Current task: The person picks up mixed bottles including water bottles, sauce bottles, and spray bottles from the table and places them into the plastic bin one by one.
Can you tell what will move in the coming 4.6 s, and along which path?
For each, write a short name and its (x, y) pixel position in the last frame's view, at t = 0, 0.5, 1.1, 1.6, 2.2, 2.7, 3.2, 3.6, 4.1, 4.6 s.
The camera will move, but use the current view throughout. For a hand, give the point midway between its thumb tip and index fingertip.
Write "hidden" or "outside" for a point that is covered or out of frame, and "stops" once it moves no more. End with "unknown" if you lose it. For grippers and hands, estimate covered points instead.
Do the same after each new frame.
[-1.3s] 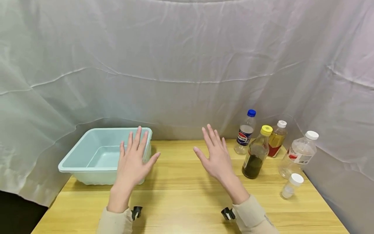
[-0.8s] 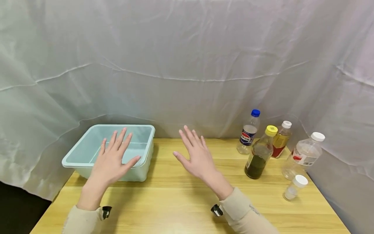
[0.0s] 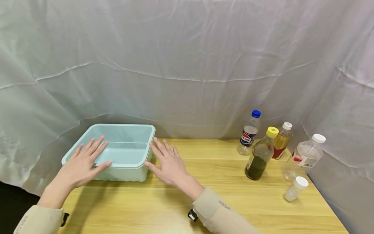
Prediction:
light blue plastic bin: (112, 152) (112, 152) (112, 153) (118, 154) (132, 155) (148, 155) (167, 154) (182, 156) (197, 159) (197, 158)
left hand: (109, 152) (89, 150) (81, 152) (86, 153) (100, 154) (118, 153) (138, 153) (153, 156) (168, 160) (169, 159)
right hand: (149, 152) (139, 153) (138, 154) (145, 154) (160, 155) (179, 156) (199, 157) (216, 160) (233, 162) (236, 162)

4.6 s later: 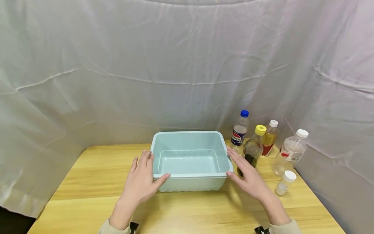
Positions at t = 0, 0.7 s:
right hand: (228, 162) (252, 146)

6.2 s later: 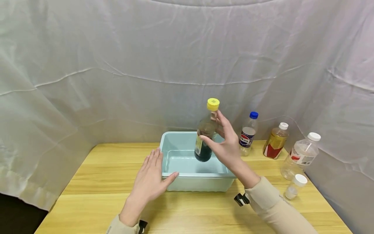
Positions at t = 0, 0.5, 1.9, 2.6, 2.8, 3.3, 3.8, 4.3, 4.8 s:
dark sauce bottle with yellow cap: (206, 133) (191, 137) (177, 146) stops
right hand: (210, 125) (192, 127) (177, 133) (179, 131) (181, 131) (195, 131) (226, 138) (260, 146) (287, 158)

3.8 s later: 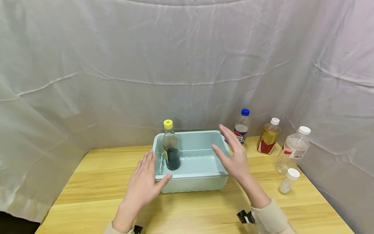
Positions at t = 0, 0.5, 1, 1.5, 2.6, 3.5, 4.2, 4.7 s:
small clear bottle with white cap: (288, 181) (288, 181) (288, 181) (288, 181) (288, 181) (283, 175) (270, 157) (254, 145)
right hand: (217, 137) (251, 143) (279, 153) (293, 165) (292, 174) (287, 168) (275, 152) (261, 140)

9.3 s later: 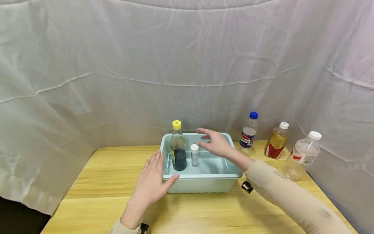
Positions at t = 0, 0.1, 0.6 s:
right hand: (198, 136) (200, 132) (223, 119)

